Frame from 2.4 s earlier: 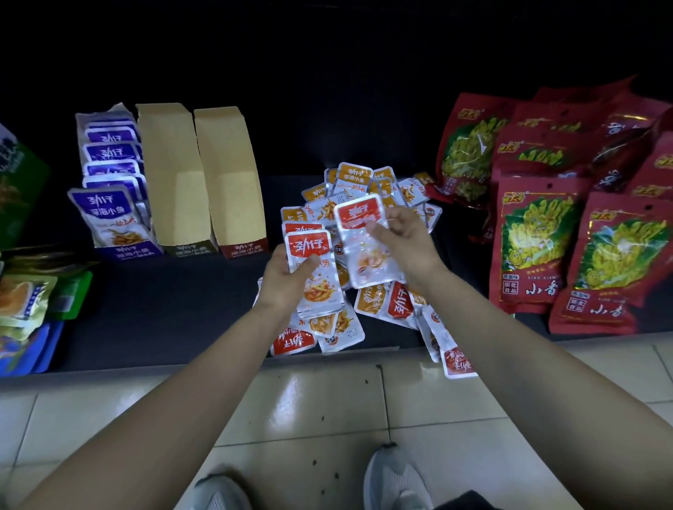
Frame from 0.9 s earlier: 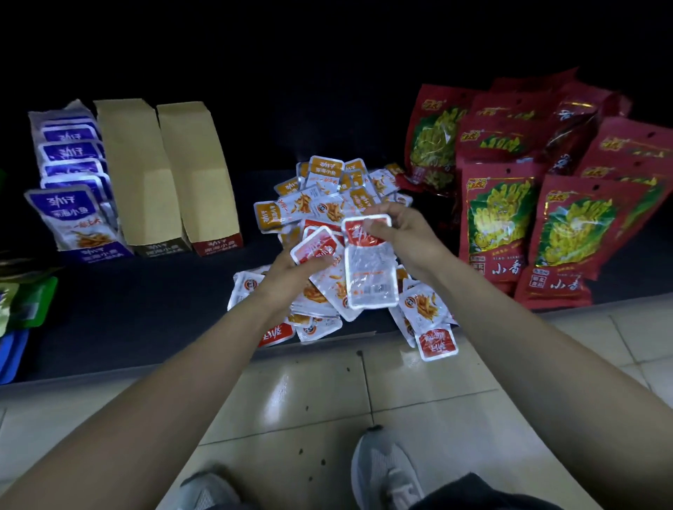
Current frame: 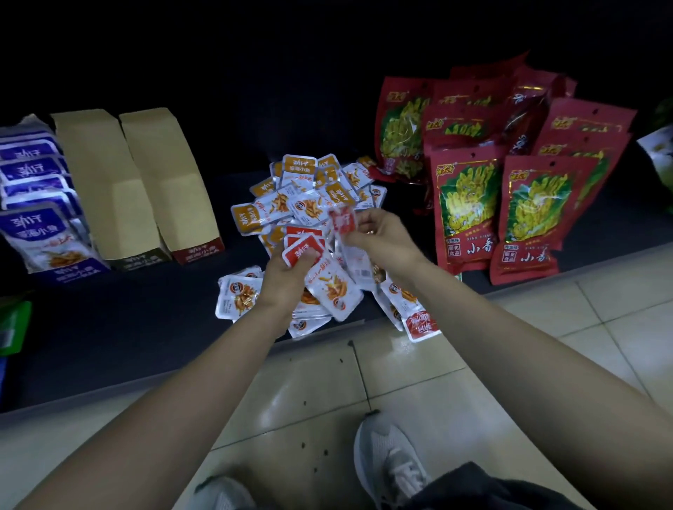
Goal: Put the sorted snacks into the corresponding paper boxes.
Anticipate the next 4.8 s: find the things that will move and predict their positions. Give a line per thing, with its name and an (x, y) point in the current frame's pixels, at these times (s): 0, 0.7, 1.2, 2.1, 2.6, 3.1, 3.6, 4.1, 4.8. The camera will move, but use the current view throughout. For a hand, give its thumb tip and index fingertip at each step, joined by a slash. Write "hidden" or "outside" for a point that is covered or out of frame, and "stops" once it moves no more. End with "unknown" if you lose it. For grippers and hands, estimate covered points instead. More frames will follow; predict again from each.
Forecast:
stack of red-and-white snack packets: (321, 276) (356, 270) (344, 269) (255, 254) (199, 244) (174, 140) (158, 166) (177, 178) (181, 183)
red-and-white snack packet: (325, 279) (363, 274) (349, 274) (266, 274) hidden hidden hidden hidden hidden
red-and-white snack packet: (411, 309) (411, 309) (410, 294) (273, 230) (200, 253) (177, 154) (164, 182) (180, 189) (183, 194)
left hand: (311, 249)/(310, 242) (360, 265)/(347, 250) (345, 259)/(328, 243) (245, 233)/(253, 230) (146, 203)/(200, 220) (184, 259)/(186, 251) (151, 194)/(125, 167) (169, 206)/(131, 159) (166, 205)/(129, 155)
right hand: (342, 236)/(349, 229) (414, 253)/(409, 247) (413, 303)/(418, 297) (300, 234)/(297, 226) (179, 251)/(181, 245) (163, 153)/(178, 137) (161, 187)/(176, 167) (186, 190)/(191, 167) (186, 214)/(204, 169)

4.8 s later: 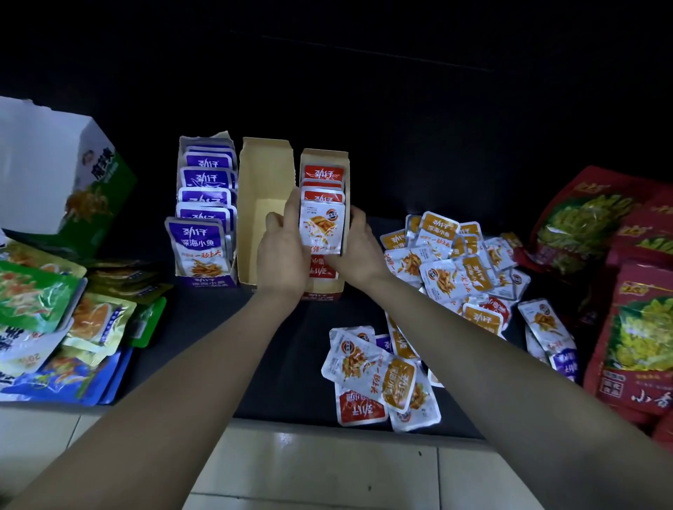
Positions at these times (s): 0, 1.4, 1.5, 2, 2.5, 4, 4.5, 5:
red-and-white snack packet: (360, 402) (358, 378) (359, 372) (419, 344) (445, 361) (440, 351) (435, 353) (412, 346)
red-and-white snack packet: (559, 383) (559, 383) (559, 383) (559, 383) (559, 383) (535, 330) (435, 336) (414, 333)
orange-and-white snack packet: (369, 371) (419, 318) (420, 320) hidden hidden hidden hidden hidden
left hand: (305, 239)/(291, 185) (371, 389)/(340, 317) (371, 380)/(342, 320) (419, 323)/(410, 304) (455, 338)/(440, 310) (436, 325)/(415, 294) (436, 332)/(409, 271) (414, 329)/(395, 267)
right hand: (318, 251)/(346, 209) (445, 328)/(448, 326) (443, 332)/(449, 327) (511, 350)/(510, 333) (483, 373)/(499, 339) (545, 332)/(559, 316) (485, 318)/(490, 293) (466, 323)/(474, 306)

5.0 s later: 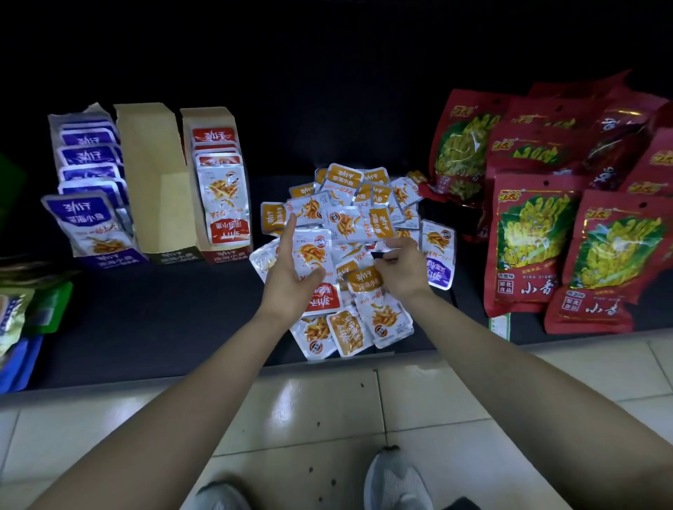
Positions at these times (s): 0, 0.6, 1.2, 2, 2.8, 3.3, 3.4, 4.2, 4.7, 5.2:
red-and-white snack packet: (317, 280) (316, 275) (317, 273) (325, 266) (328, 265) (337, 264) (340, 265) hidden hidden hidden
red-and-white snack packet: (316, 267) (314, 262) (315, 258) (323, 250) (327, 250) (337, 249) (339, 249) (263, 214) (197, 127) (191, 118)
red-and-white snack packet: hidden hidden hidden hidden hidden (401, 240) (393, 243) (292, 263) (224, 193) (219, 175)
left hand: (322, 267)/(294, 212) (318, 263)/(292, 211) (319, 260)/(292, 208) (329, 251)/(302, 203) (330, 251)/(302, 203) (339, 248)/(320, 201) (341, 248)/(340, 224) (267, 238)/(267, 212) (198, 203)/(196, 180) (209, 238)/(189, 188)
right hand: (377, 257)/(385, 240) (385, 242)/(389, 211) (377, 243)/(379, 228) (390, 247)/(387, 231) (406, 239)/(409, 234) (421, 221)/(416, 215) (410, 226)/(407, 222) (282, 262)/(288, 236) (215, 179)/(231, 159) (205, 164)/(226, 148)

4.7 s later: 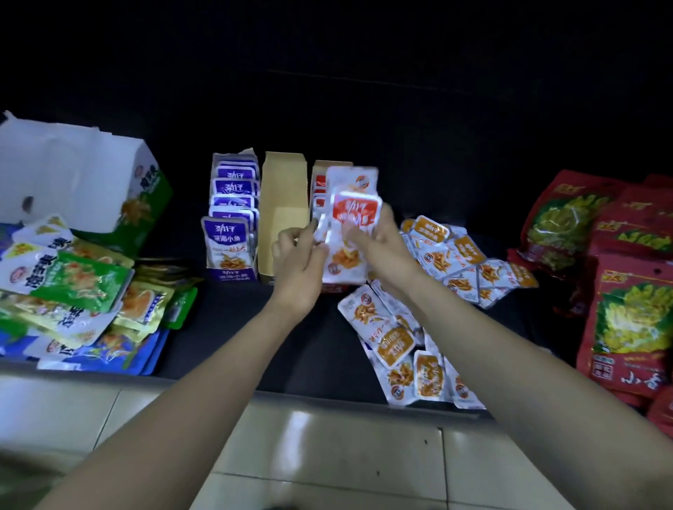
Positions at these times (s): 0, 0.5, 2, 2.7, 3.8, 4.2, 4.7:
red-and-white snack packet: (350, 237) (344, 220) (332, 246) stops
stack of orange-and-white snack packets: hidden hidden (459, 362) (469, 352) (464, 333) (418, 316) (337, 286)
left hand: (326, 242)/(320, 221) (315, 270)/(309, 225) (365, 314)/(357, 300) (368, 310)/(366, 305) (373, 319)/(370, 308) (390, 276)/(409, 284) (316, 261)/(323, 250)
right hand: (343, 223)/(356, 208) (332, 209)/(350, 197) (437, 356)/(478, 300) (453, 354)/(450, 334) (449, 324)/(467, 298) (406, 303)/(401, 286) (329, 262)/(324, 252)

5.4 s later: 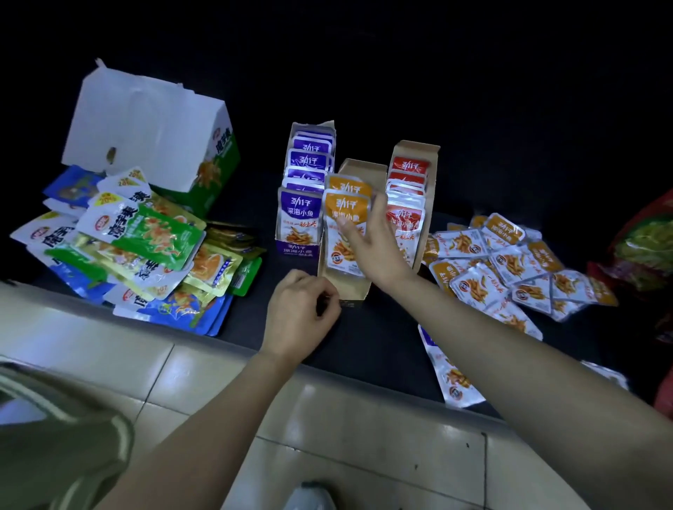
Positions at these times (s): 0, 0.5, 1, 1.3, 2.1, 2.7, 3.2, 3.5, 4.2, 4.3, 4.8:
stack of orange-and-white snack packets: (346, 225) (348, 279) (346, 293) (344, 327) (344, 308) (350, 319) (347, 334) (342, 332) (335, 327) (335, 326) (334, 319)
cardboard display box with olive front: (351, 233) (351, 263) (345, 310) (341, 316) (340, 315) (349, 305) (345, 321) (338, 317) (341, 316) stops
left hand: (332, 298)/(331, 302) (327, 293)/(320, 288) (326, 334)/(305, 337) (325, 330)/(308, 298) (323, 333)/(310, 301) (336, 290)/(330, 283) (332, 315)/(322, 297) (324, 315)/(317, 298) (312, 314)/(306, 288) stops
right hand: (336, 214)/(356, 196) (342, 271)/(358, 246) (330, 280)/(350, 254) (332, 317)/(345, 283) (349, 292)/(362, 244) (372, 296)/(376, 238) (365, 298)/(363, 258) (352, 322)/(354, 268) (329, 344)/(334, 261) (329, 343)/(337, 268) (334, 321)/(345, 281)

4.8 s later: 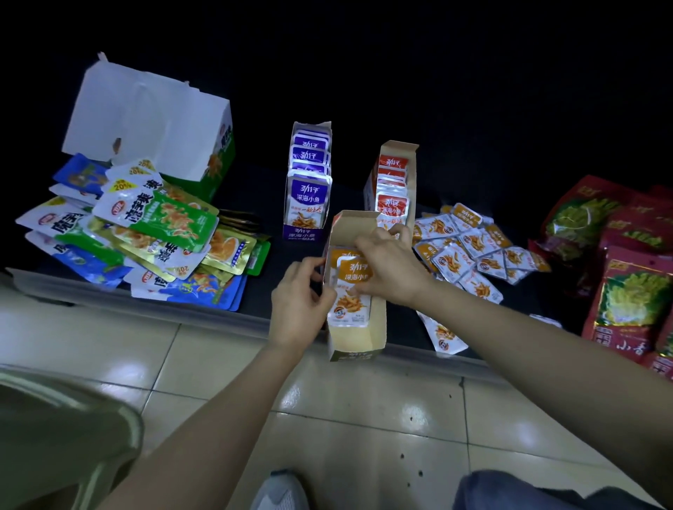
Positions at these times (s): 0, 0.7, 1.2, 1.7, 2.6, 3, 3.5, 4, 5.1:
stack of orange-and-white snack packets: (349, 285) (347, 300) (346, 300) (349, 301) (356, 264) (328, 254) (333, 259) (330, 255) (353, 263)
left hand: (332, 282)/(326, 261) (330, 285)/(327, 266) (329, 283)/(323, 269) (332, 282)/(325, 271) (361, 270)/(344, 254) (329, 261)/(331, 252) (334, 264)/(331, 253) (328, 260)/(329, 250) (336, 284)/(319, 246)
right hand: (348, 288)/(355, 254) (341, 307)/(345, 251) (339, 309)/(347, 263) (342, 317)/(352, 274) (360, 273)/(364, 235) (360, 299)/(362, 295) (357, 321)/(357, 322) (374, 250)/(374, 239) (354, 267)/(359, 243)

